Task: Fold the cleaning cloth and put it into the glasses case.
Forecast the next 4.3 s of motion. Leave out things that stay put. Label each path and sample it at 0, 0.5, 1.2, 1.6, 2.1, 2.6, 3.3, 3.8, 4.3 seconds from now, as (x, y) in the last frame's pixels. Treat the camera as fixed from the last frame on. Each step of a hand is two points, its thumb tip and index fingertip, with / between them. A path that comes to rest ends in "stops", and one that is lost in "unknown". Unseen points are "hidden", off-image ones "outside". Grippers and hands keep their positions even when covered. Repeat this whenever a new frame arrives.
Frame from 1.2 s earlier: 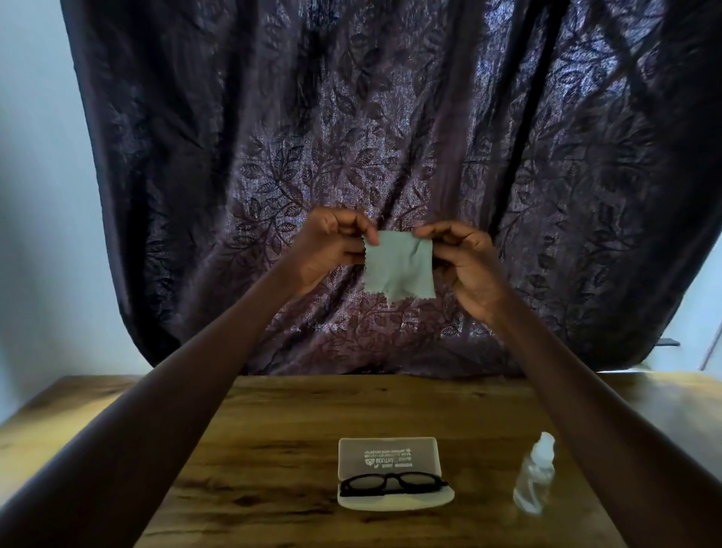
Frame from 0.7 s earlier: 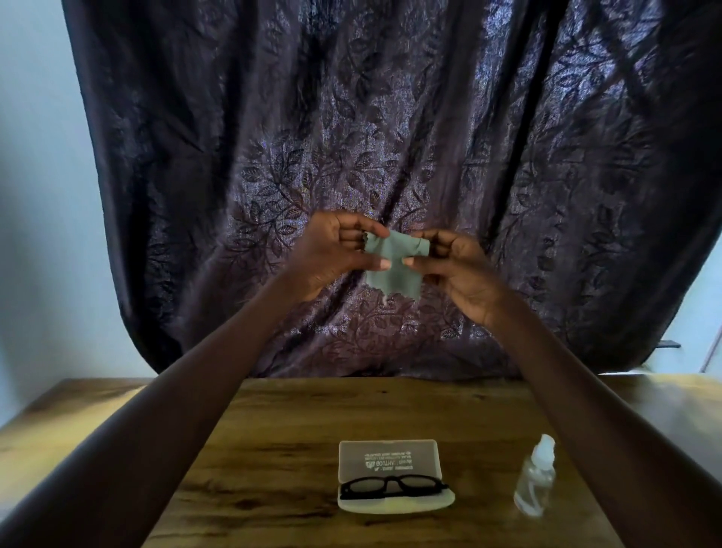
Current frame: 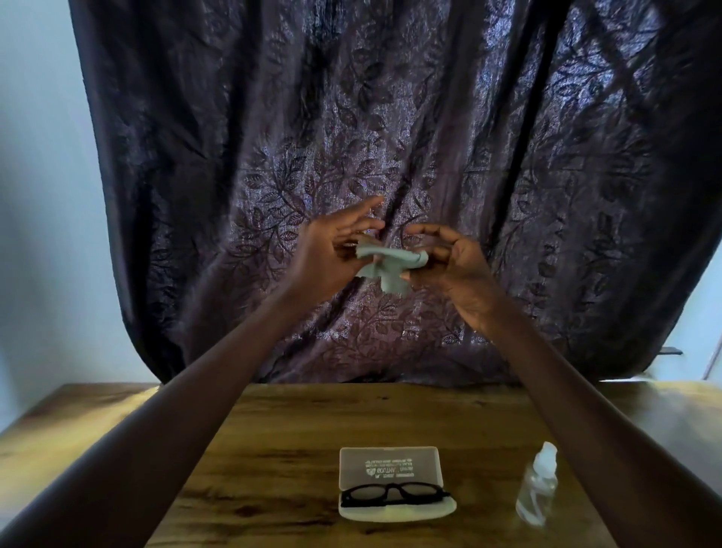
light green cleaning cloth: (391, 267) (392, 257) (396, 282) (391, 385) (395, 474) (394, 505) stops
left hand: (378, 258)/(370, 193) (373, 252)/(376, 226) (380, 285)/(382, 272) (379, 391)/(377, 366) (387, 476)/(378, 452) (377, 508)/(370, 473) (371, 502)/(357, 441) (384, 503)/(345, 428) (394, 533)/(349, 428)
right hand: (402, 282)/(405, 234) (411, 258)/(415, 237) (407, 293)/(414, 262) (405, 392)/(407, 377) (409, 474)/(411, 465) (408, 496)/(413, 490) (405, 498)/(432, 443) (402, 516)/(428, 425) outside/(432, 425)

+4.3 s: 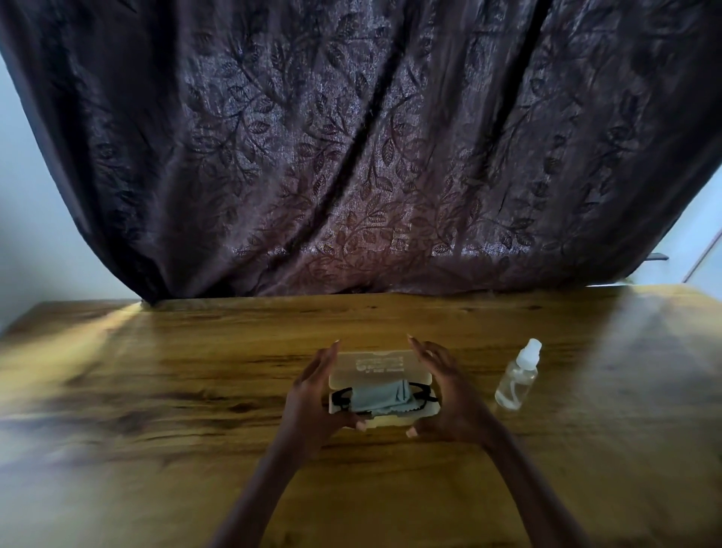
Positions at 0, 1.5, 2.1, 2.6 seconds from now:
translucent plastic glasses case: (382, 386) (378, 394) (374, 372) (380, 374)
left hand: (381, 421)/(337, 333) (356, 407)/(355, 363) (351, 389)/(354, 349) (350, 398)/(334, 346)
right hand: (399, 432)/(421, 328) (426, 434)/(406, 387) (406, 379)/(394, 346) (466, 358)/(495, 334)

